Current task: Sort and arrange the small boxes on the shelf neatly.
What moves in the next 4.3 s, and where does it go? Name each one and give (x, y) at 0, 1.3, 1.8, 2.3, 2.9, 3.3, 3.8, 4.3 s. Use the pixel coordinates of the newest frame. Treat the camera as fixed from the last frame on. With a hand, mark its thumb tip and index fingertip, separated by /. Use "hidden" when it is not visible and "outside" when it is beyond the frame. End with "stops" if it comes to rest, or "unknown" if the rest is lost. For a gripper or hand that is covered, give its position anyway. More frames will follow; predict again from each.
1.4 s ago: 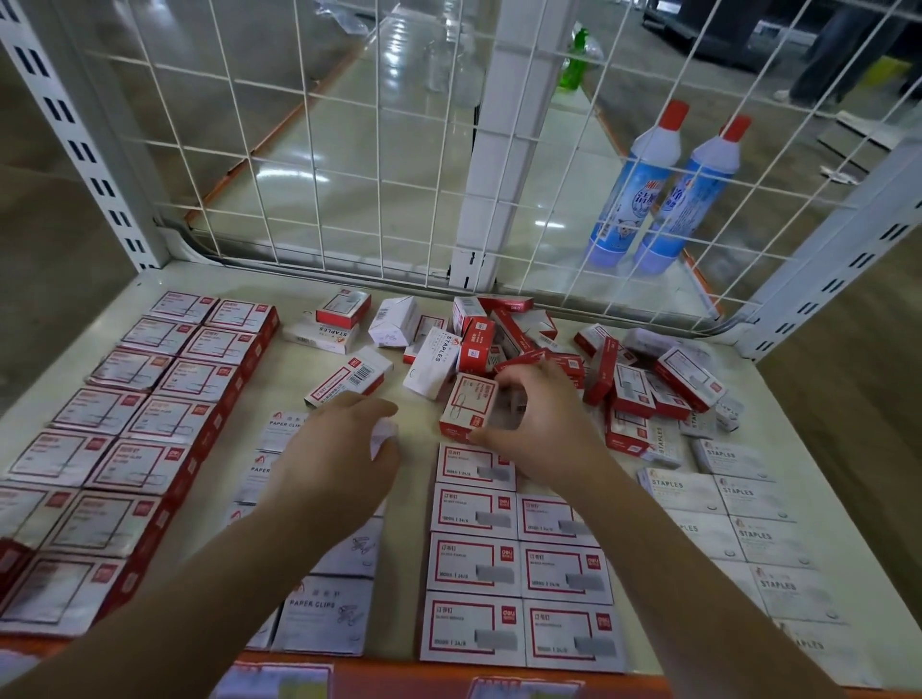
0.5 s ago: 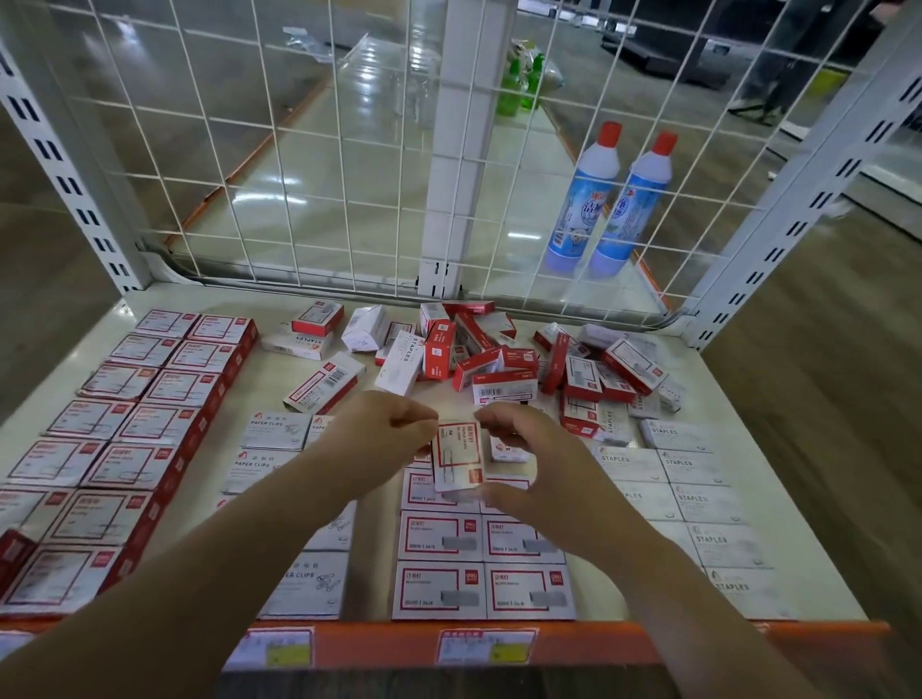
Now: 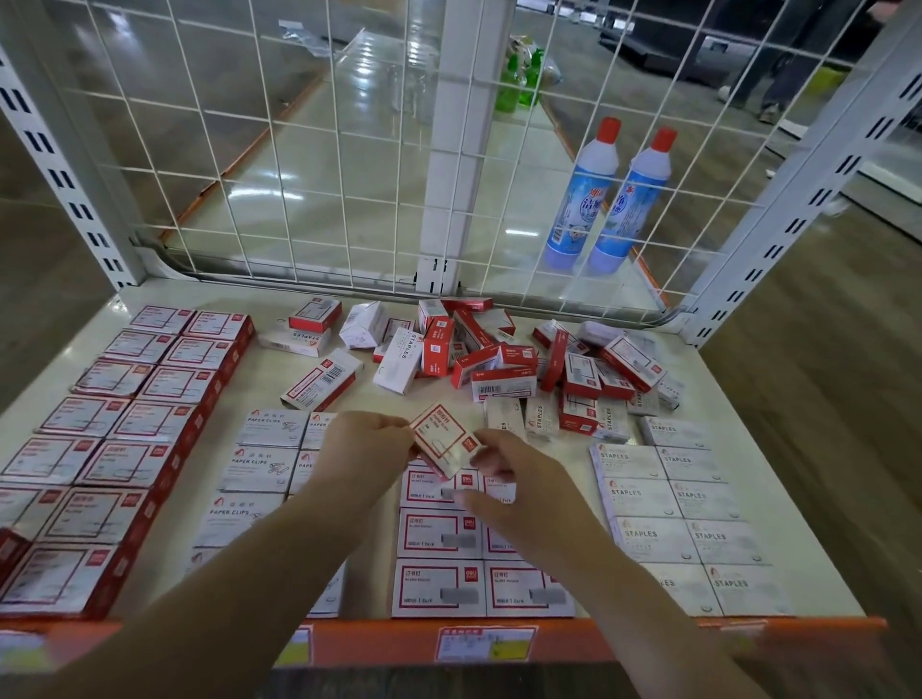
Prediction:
red and white paper clip box: (445, 440) (469, 440) (404, 401) (256, 369) (221, 321) (224, 295) (210, 290) (198, 296)
left hand: (406, 429)/(427, 425) (441, 460)/(439, 424) (283, 417)/(287, 385) (95, 376)/(130, 352) (108, 363)/(148, 339) (148, 339)/(163, 287) (159, 351)/(179, 307) (152, 350)/(177, 307)
right hand: (448, 481)/(452, 430) (485, 463)/(477, 409) (415, 425)/(412, 386) (275, 398)/(267, 354) (239, 343)/(235, 308) (234, 311)/(235, 287) (216, 300)/(224, 276) (212, 294)/(207, 304)

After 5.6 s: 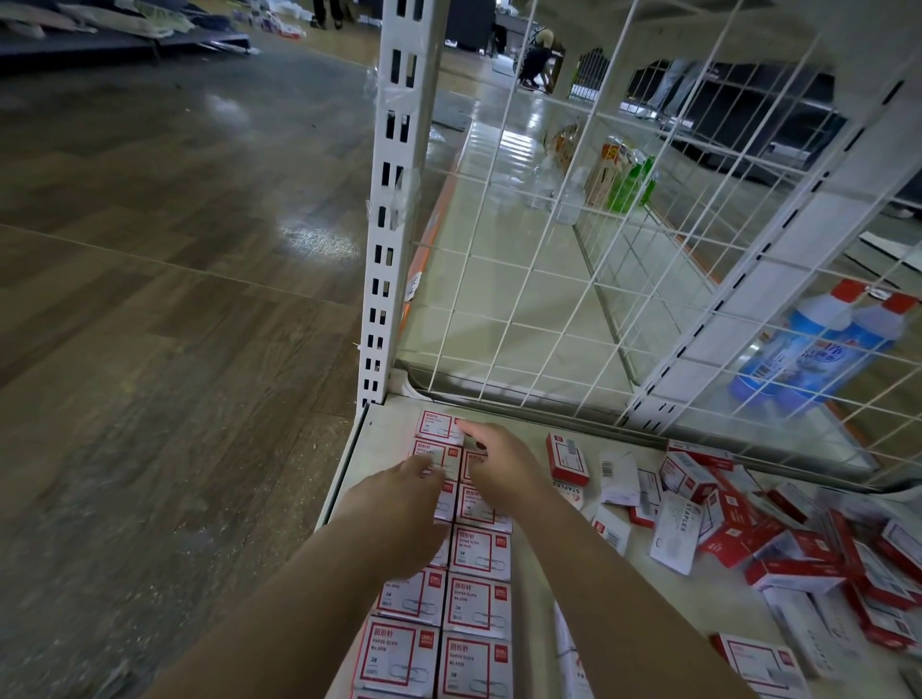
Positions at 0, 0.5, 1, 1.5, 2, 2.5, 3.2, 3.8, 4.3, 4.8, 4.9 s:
red and white paper clip box: (720, 522) (720, 522) (720, 522) (720, 522) (720, 522) (720, 522) (732, 527) (660, 572) (601, 577) stops
left hand: (457, 514)/(459, 452) (459, 511)/(457, 445) (443, 501)/(449, 442) (445, 461)/(449, 405) (501, 504)/(514, 480) (648, 578)/(652, 554) (667, 585)/(669, 561) (621, 545)/(609, 563) (608, 573)/(576, 573) (576, 564)/(575, 565) (574, 571)/(579, 565)
right hand: (463, 451)/(448, 417) (477, 454)/(476, 417) (458, 438)/(448, 398) (487, 456)/(489, 424) (608, 522)/(588, 483) (770, 557)/(746, 530) (723, 534)/(742, 506) (642, 585)/(650, 537) (586, 597)/(591, 511) (611, 613)/(614, 535) (609, 617)/(614, 539)

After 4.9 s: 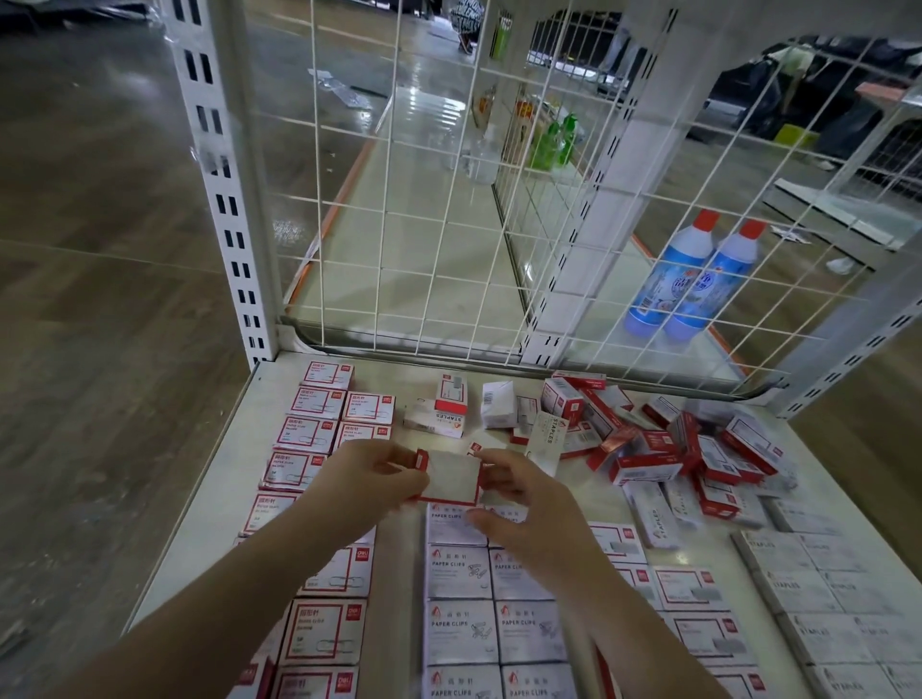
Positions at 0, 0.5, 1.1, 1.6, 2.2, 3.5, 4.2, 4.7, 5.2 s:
red and white paper clip box: (449, 477) (456, 474) (442, 470) (439, 481) (432, 512) (436, 460) (429, 437) (405, 377) (375, 377)
left hand: (428, 478)/(428, 470) (440, 459)/(441, 473) (420, 486)/(424, 452) (418, 481)/(414, 440) (421, 484)/(422, 449) (414, 470)/(419, 431) (375, 425)/(377, 383) (344, 429)/(343, 371) (341, 436)/(337, 374)
right hand: (461, 513)/(469, 449) (465, 485)/(466, 455) (458, 501)/(467, 446) (472, 494)/(460, 459) (452, 482)/(440, 474) (446, 489)/(454, 433) (442, 460)/(438, 418) (417, 392)/(415, 366) (389, 383)/(380, 379)

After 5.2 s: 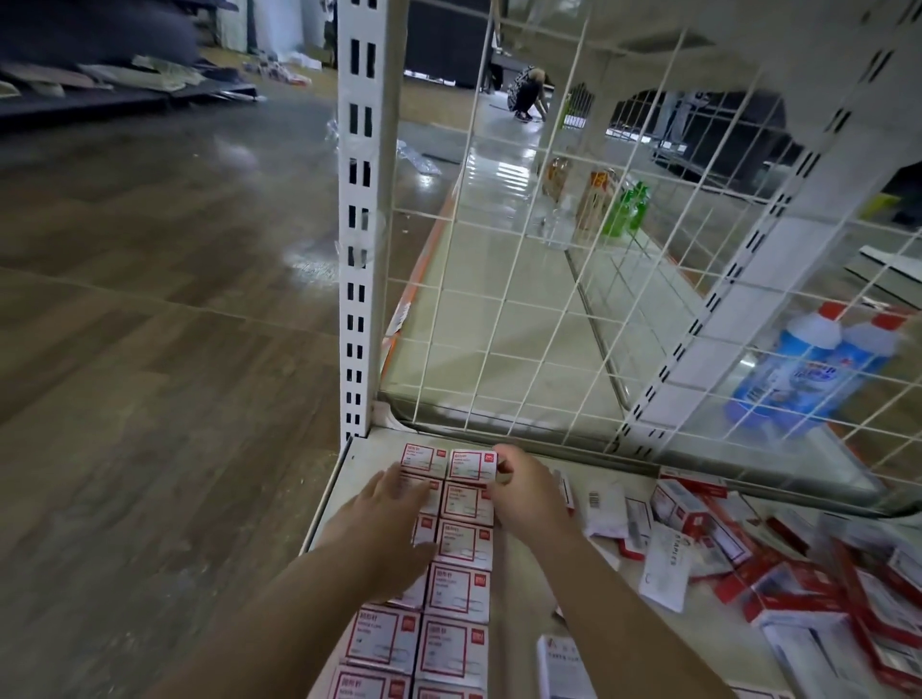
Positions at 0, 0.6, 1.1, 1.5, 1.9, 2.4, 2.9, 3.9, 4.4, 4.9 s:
left hand: (442, 537)/(436, 462) (436, 521)/(435, 465) (437, 511)/(430, 448) (438, 518)/(430, 450) (420, 503)/(420, 447) (434, 481)/(435, 430) (434, 488)/(432, 431) (419, 499)/(426, 453) (423, 578)/(435, 543) (425, 499)/(424, 442)
right hand: (488, 474)/(478, 468) (483, 477)/(466, 474) (480, 483)/(463, 455) (481, 490)/(467, 448) (477, 492)/(463, 456) (481, 499)/(475, 447) (480, 500)/(470, 452) (473, 511)/(464, 490) (517, 568)/(503, 518) (478, 500)/(466, 494)

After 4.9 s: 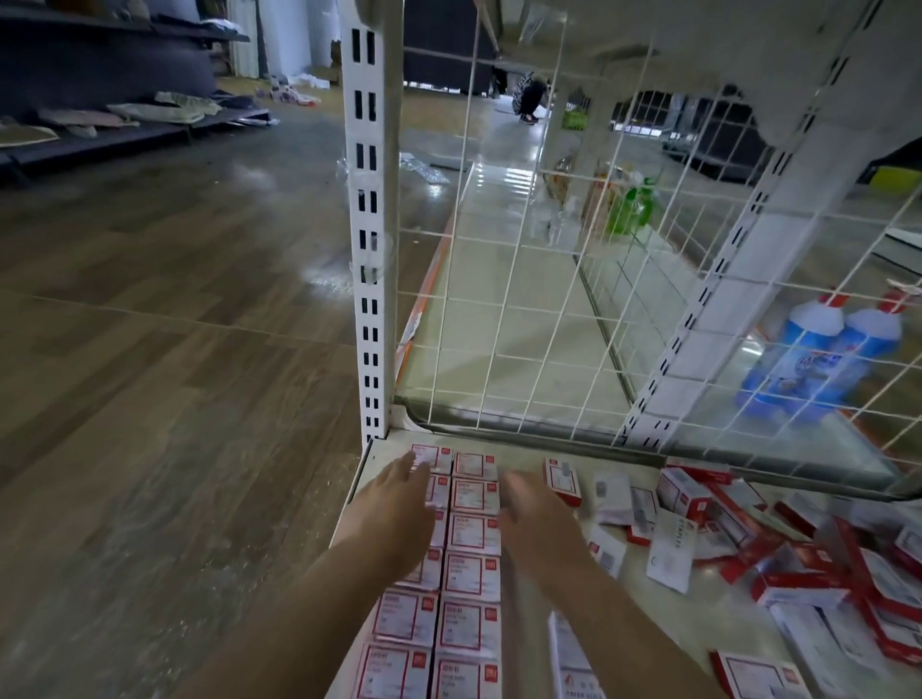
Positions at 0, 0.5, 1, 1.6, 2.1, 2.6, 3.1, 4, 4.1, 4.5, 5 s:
left hand: (439, 493)/(437, 441) (438, 471)/(434, 427) (444, 487)/(441, 436) (446, 487)/(446, 443) (457, 552)/(469, 534) (440, 604)/(455, 584) (528, 625)/(529, 610) (809, 638)/(787, 616) (825, 652)/(799, 629) (775, 616)/(763, 604) (765, 614)/(758, 595)
right hand: (489, 492)/(478, 488) (476, 485)/(477, 441) (481, 487)/(478, 445) (489, 488)/(485, 450) (512, 544)/(499, 539) (550, 620)/(523, 594) (663, 649)/(626, 621) (920, 635)/(867, 610) (918, 632)/(872, 616) (858, 579)/(830, 575) (844, 584)/(826, 581)

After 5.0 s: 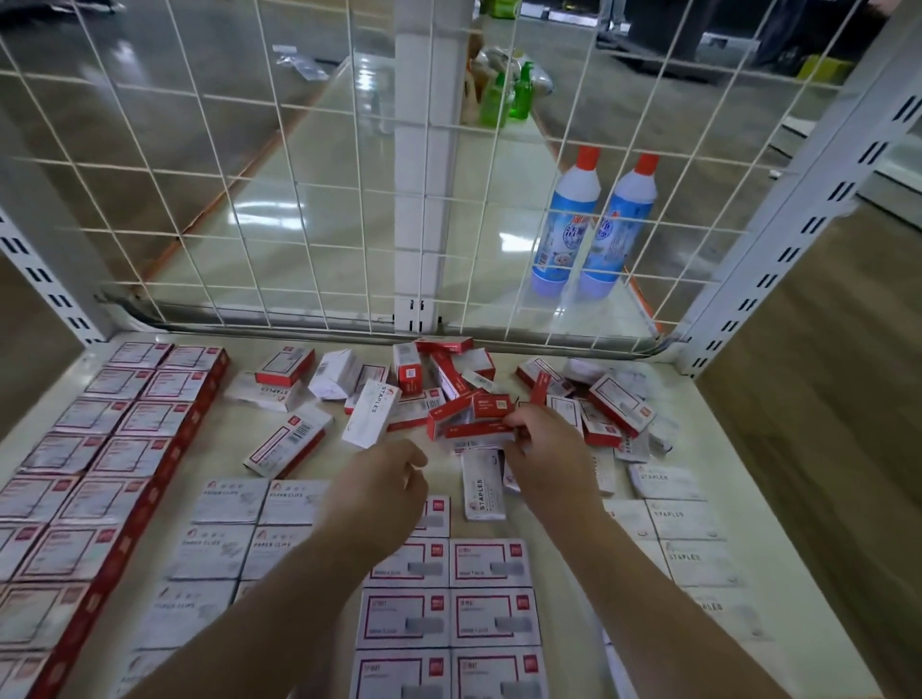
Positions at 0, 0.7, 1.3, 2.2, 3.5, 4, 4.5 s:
white staples box: (483, 483) (483, 483) (483, 484) (505, 472) (526, 496) (500, 485) (494, 497)
left hand: (414, 457)/(425, 443) (419, 482)/(428, 462) (421, 505)/(435, 471) (425, 481)/(428, 450) (472, 496)/(471, 472) (454, 493)/(462, 473) (452, 496)/(461, 482)
right hand: (508, 425)/(498, 425) (486, 502)/(505, 489) (471, 499)/(503, 483) (512, 490)/(514, 473) (542, 482)/(550, 473) (522, 497)/(518, 456) (520, 518)/(510, 466)

